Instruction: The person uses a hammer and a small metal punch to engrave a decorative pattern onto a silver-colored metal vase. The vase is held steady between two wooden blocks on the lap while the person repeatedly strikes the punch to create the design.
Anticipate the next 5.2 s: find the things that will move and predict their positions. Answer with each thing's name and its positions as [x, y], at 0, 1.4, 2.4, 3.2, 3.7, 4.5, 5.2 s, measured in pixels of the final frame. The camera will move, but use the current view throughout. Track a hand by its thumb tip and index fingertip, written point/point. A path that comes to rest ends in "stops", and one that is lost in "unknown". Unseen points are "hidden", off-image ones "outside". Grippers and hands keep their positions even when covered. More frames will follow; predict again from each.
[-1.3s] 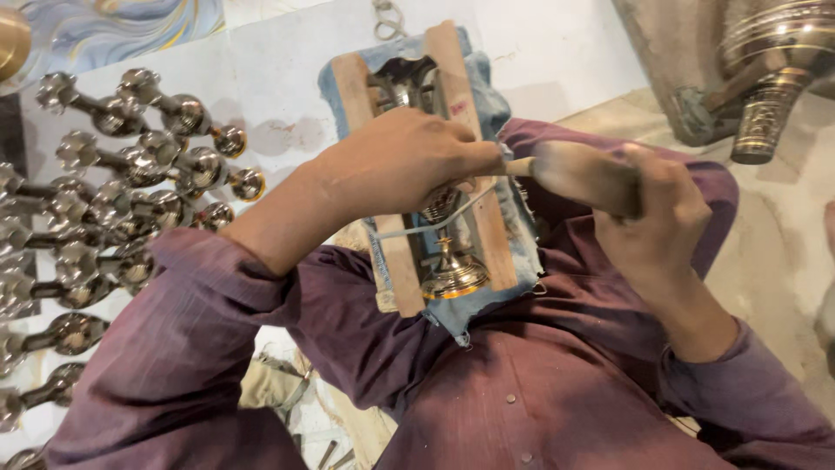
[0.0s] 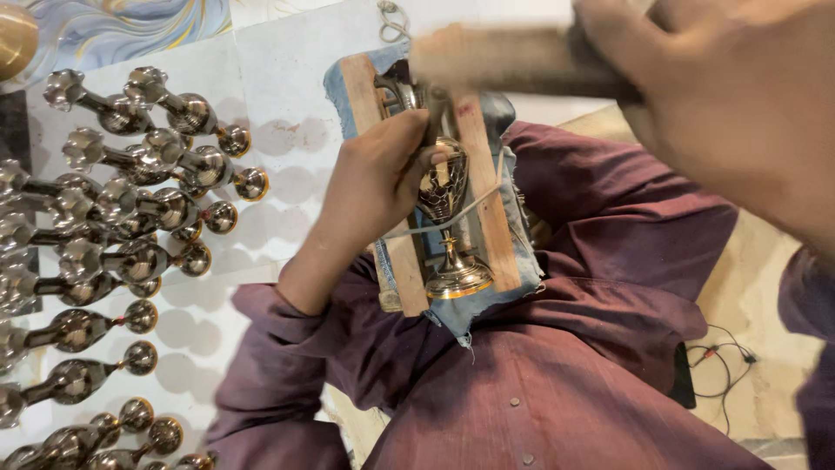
wooden mallet stick: [548, 65] [586, 112] [572, 81] [625, 138] [645, 91] [532, 264] [583, 224]
small engraving punch: [432, 120] [461, 129] [432, 137] [472, 135] [461, 143] [407, 226] [430, 128]
left hand: [449, 150]/[426, 129] [461, 162]/[462, 123] [450, 159]/[432, 144] [453, 161]/[469, 124] [460, 167]/[450, 148] [430, 229]/[424, 216] [453, 150]/[431, 136]
right hand: [621, 100]/[629, 15] [584, 196]/[606, 107] [641, 114]/[613, 15] [625, 175]/[664, 95] [632, 137]/[639, 67] [527, 307]/[516, 253] [559, 252]/[587, 203]

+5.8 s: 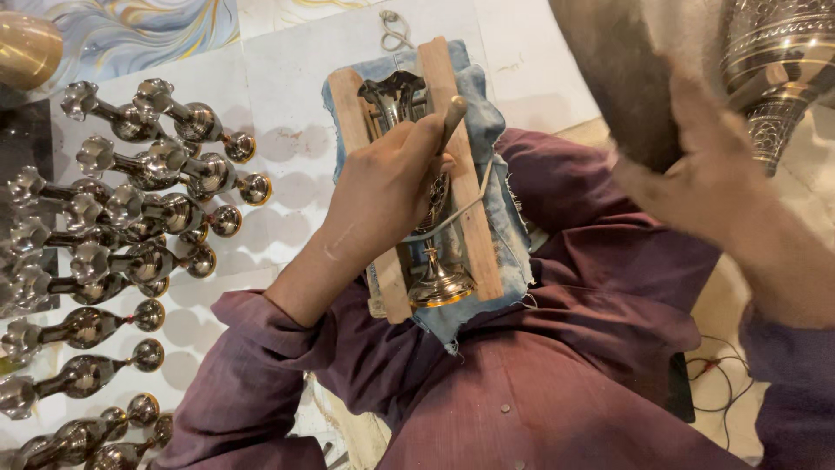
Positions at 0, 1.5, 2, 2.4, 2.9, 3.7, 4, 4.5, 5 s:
wooden mallet stick: [629, 91] [649, 99] [566, 67] [509, 59] [418, 148] [528, 57] [591, 99] [595, 167] [657, 91]
small engraving punch: [449, 127] [486, 132] [421, 125] [401, 137] [403, 139] [406, 143] [457, 132] [497, 167] [470, 140]
left hand: [444, 157]/[444, 127] [465, 168]/[461, 139] [438, 155]/[419, 131] [423, 159]/[401, 145] [406, 186]/[384, 182] [427, 164]/[407, 146] [442, 166]/[447, 137] [457, 190]/[478, 170] [438, 165]/[448, 143]
right hand: [615, 159]/[634, 53] [619, 175]/[651, 100] [616, 110]/[616, 33] [594, 57]/[570, 16] [516, 126]/[438, 84] [600, 61]/[581, 15] [636, 141]/[640, 56] [602, 194]/[634, 147] [607, 145]/[642, 101]

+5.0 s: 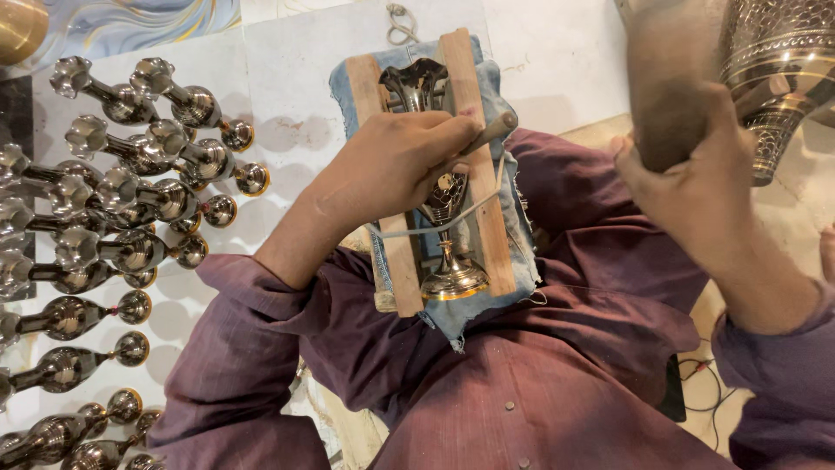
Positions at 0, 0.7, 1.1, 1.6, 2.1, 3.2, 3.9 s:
wooden mallet stick: [671, 94] [565, 41] [480, 34] [413, 96] [327, 128] [492, 53] [597, 109]
small engraving punch: [485, 134] [434, 124] [409, 127] [388, 162] [381, 179] [413, 151] [456, 151]
left hand: [451, 159]/[463, 136] [443, 153]/[429, 132] [428, 150]/[413, 136] [414, 167]/[403, 172] [414, 177]/[402, 178] [435, 168]/[412, 152] [462, 175]/[455, 138]
right hand: [617, 146]/[656, 104] [598, 77]/[605, 14] [581, 57]/[582, 27] [508, 65]/[479, 24] [433, 96]/[389, 26] [570, 56]/[573, 38] [661, 131]/[666, 61]

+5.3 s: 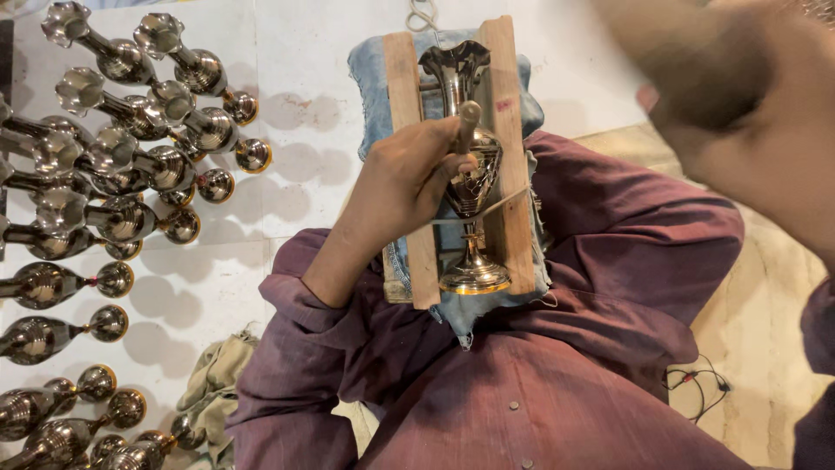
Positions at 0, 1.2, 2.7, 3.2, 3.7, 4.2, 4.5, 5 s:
wooden mallet stick: [678, 59] [321, 141] [645, 187] [682, 156] [562, 69] [386, 125] [358, 140] [343, 169]
small engraving punch: [466, 134] [397, 171] [514, 185] [396, 145] [420, 153] [409, 164] [391, 179] [400, 193]
left hand: [470, 160]/[464, 122] [428, 172]/[409, 172] [476, 191]/[507, 178] [437, 163]/[430, 144] [444, 163]/[430, 156] [438, 172]/[428, 167] [426, 179]/[412, 175] [436, 192]/[416, 186]
right hand: [672, 107]/[684, 55] [438, 119]/[400, 50] [645, 162]/[684, 131] [634, 180]/[680, 154] [633, 96]/[651, 54] [466, 77]/[470, 34] [458, 115]/[440, 44] [486, 137]/[439, 52]

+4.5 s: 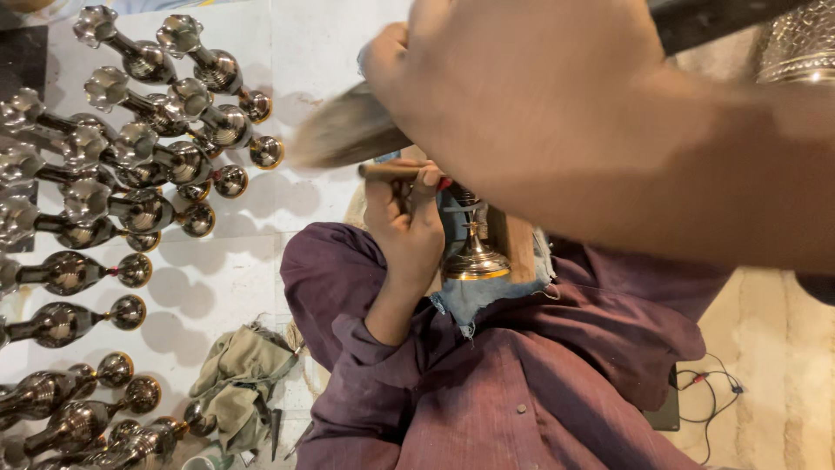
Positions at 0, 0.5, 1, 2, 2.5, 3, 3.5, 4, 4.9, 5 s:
wooden mallet stick: [359, 127] [344, 153] [476, 109] [699, 202] [721, 167] [626, 168] [582, 137] [629, 157] [359, 150] [400, 131]
small engraving punch: [397, 172] [406, 187] [431, 161] [514, 176] [543, 173] [491, 159] [441, 141] [522, 165] [420, 165] [411, 165]
left hand: [431, 173]/[417, 168] [440, 185]/[422, 180] [455, 173]/[447, 168] [495, 186]/[511, 166] [499, 185]/[518, 171] [482, 181]/[485, 163] [478, 174]/[471, 156] [488, 173]/[513, 153] [440, 174]/[430, 169] [434, 174]/[425, 172]
right hand: [455, 102]/[437, 34] [482, 123]/[435, 40] [556, 109]/[530, 56] [636, 190]/[669, 183] [633, 180]/[669, 173] [654, 174]/[689, 140] [656, 160]/[669, 93] [640, 176]/[679, 136] [543, 106]/[498, 46] [518, 110]/[457, 30]

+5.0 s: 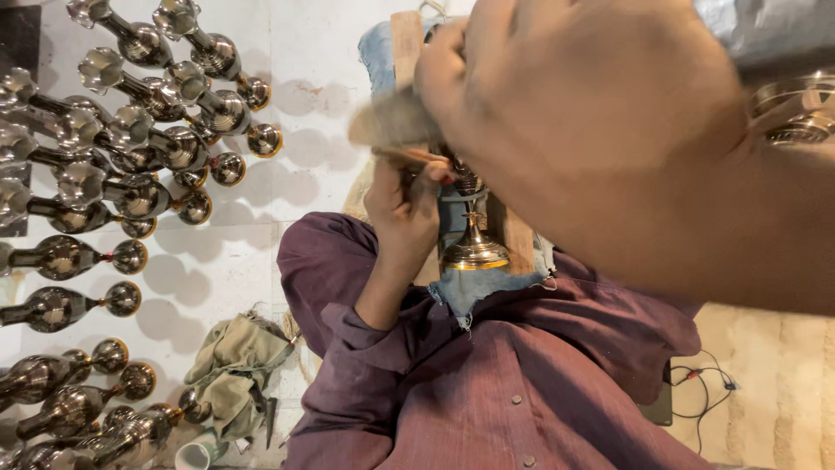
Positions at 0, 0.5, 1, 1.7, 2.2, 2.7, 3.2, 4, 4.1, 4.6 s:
wooden mallet stick: [402, 117] [545, 253] [548, 265] [587, 217] [640, 133] [652, 60] [473, 7] [358, 85] [302, 110] [384, 62]
small engraving punch: [411, 155] [438, 227] [475, 251] [437, 113] [525, 110] [494, 97] [428, 100] [389, 144] [393, 142] [413, 128]
silver engraved metal vase: [466, 176] [465, 148] [462, 147] [471, 145] stops
left hand: [435, 164]/[426, 162] [460, 230]/[447, 218] [499, 256]/[487, 247] [463, 133]/[446, 128] [505, 141]/[503, 111] [493, 126]/[486, 101] [456, 123]/[436, 118] [430, 147]/[408, 141] [426, 162]/[394, 136] [445, 133]/[426, 140]
right hand: [522, 99]/[463, 13] [521, 314]/[512, 252] [526, 304]/[509, 252] [565, 242]/[562, 189] [664, 187]/[676, 99] [676, 116]/outside [563, 46]/[522, 29] [483, 78]/[397, 6] [471, 119]/[368, 46] [505, 63]/outside

